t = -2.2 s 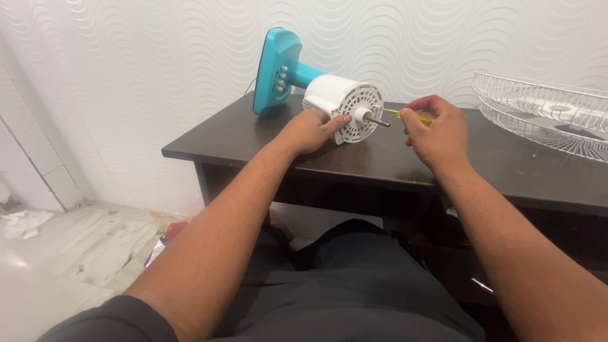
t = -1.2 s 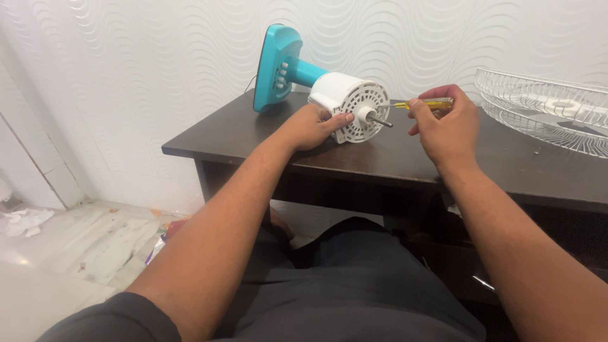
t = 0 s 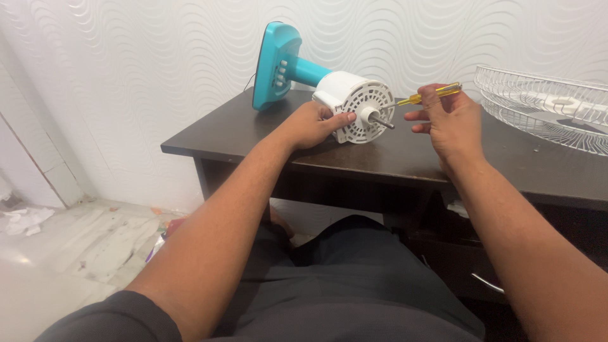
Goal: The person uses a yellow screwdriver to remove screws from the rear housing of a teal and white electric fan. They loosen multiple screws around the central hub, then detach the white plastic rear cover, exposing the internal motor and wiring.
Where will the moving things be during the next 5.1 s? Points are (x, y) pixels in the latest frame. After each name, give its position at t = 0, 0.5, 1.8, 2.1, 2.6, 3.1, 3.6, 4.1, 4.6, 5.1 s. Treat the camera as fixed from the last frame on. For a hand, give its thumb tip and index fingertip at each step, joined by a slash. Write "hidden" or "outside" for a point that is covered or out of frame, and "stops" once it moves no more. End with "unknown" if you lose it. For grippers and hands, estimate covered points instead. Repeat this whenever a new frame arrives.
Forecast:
yellow screwdriver: (423, 96) (448, 92) (424, 96) (416, 74) (403, 66) (423, 69) (402, 129) (403, 131) stops
right hand: (425, 87)/(423, 92) (453, 79)/(449, 87) (431, 86)/(428, 90) (417, 68)/(424, 59) (400, 59)/(406, 52) (427, 57)/(433, 52) (409, 132)/(414, 127) (380, 122)/(388, 109) (380, 115)/(388, 108) (437, 93)/(440, 92)

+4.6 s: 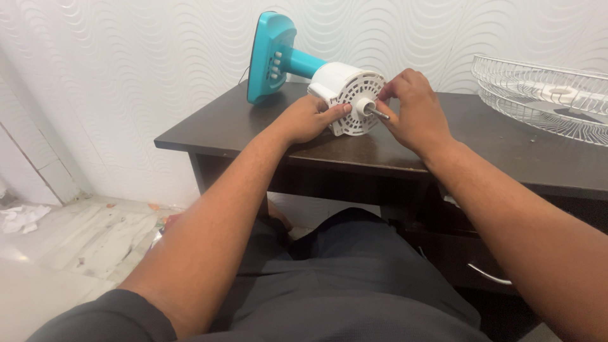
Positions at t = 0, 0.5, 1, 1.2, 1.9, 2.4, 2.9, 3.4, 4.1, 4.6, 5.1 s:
small metal screw: (378, 99) hidden hidden hidden (550, 150) hidden hidden hidden hidden hidden hidden
right hand: (376, 106)/(384, 99) (433, 83)/(436, 82) (544, 136)/(559, 132) (548, 151)/(556, 147) (535, 167)/(563, 155) (529, 164)/(550, 148) (533, 163)/(547, 148) (526, 168)/(547, 141) (528, 165)/(535, 146) (527, 167)/(533, 143) (522, 153)/(533, 135)

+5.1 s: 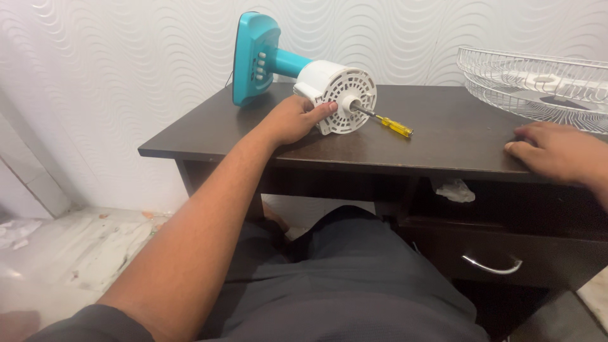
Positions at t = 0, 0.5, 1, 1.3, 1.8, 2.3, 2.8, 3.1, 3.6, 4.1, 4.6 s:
right hand: (506, 144)/(516, 126) (531, 138)/(519, 132) (528, 138)/(514, 130) (526, 137)/(520, 127) (527, 138)/(533, 137) (524, 140)/(532, 139) (517, 151)/(527, 137) (514, 157)/(527, 139) (493, 144)/(521, 136) (489, 142)/(520, 138) (487, 141)/(517, 137)

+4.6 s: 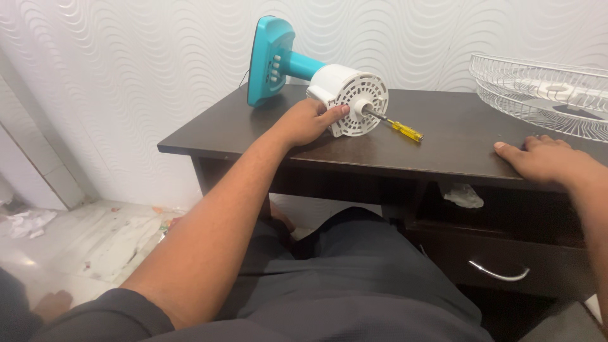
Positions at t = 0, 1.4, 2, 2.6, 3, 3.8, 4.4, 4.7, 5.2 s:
yellow screwdriver: (398, 127) (397, 120) (386, 123) (389, 121) stops
left hand: (347, 110)/(335, 122) (347, 101)/(333, 119) (349, 102)/(330, 122) (349, 104)/(333, 123) (354, 125)/(340, 122) stops
right hand: (502, 148)/(534, 145) (403, 119)/(406, 124) (392, 111)/(386, 134) (397, 101)/(392, 135) (393, 104)/(390, 134) (390, 118)/(389, 137) stops

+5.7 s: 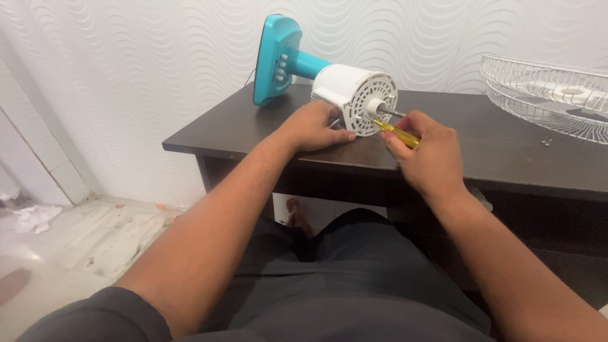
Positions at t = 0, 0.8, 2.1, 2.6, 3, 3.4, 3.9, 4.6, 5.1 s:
yellow screwdriver: (394, 132) (393, 121) (397, 115) (396, 114) (394, 118) stops
left hand: (351, 139)/(351, 121) (349, 137)/(346, 121) (350, 134)/(346, 119) (349, 134)/(342, 121) (349, 135)/(342, 121) (348, 135)/(343, 121) (346, 137)/(341, 121) (346, 137)/(339, 120) (340, 137)/(336, 125)
right hand: (385, 131)/(399, 132) (388, 125)/(391, 114) (394, 107)/(403, 112) (396, 107)/(402, 116) (393, 107)/(389, 113) (388, 118)/(394, 113) (386, 120)/(387, 116) (393, 113)/(396, 120) (390, 117)/(392, 119)

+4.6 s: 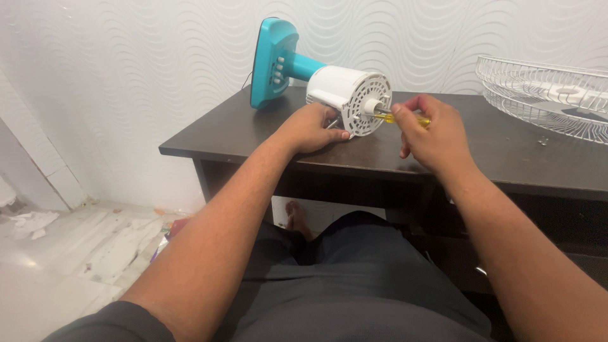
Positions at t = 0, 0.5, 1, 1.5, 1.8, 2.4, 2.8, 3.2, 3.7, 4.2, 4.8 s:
teal and white fan body: (321, 81) (321, 82) (322, 81) (324, 79) (316, 70) stops
yellow screwdriver: (394, 119) (397, 120) (398, 119) (398, 117) (397, 117) (391, 120) (395, 122) (406, 107) (401, 120) stops
left hand: (347, 137)/(340, 120) (340, 137)/(337, 125) (339, 134)/(336, 125) (331, 109)/(326, 110) (365, 121)/(362, 109) (358, 115)/(354, 108) (354, 115)/(350, 109) (353, 110)/(352, 100) (347, 114)/(344, 109) (348, 112)/(340, 111) (341, 117)/(345, 108)
right hand: (394, 112)/(397, 119) (391, 117)/(393, 118) (392, 118)/(393, 115) (392, 121)/(391, 119) (397, 111)/(400, 112) (389, 120)/(395, 117) (394, 120)/(399, 121) (411, 105)/(411, 109) (405, 114)/(406, 119) stops

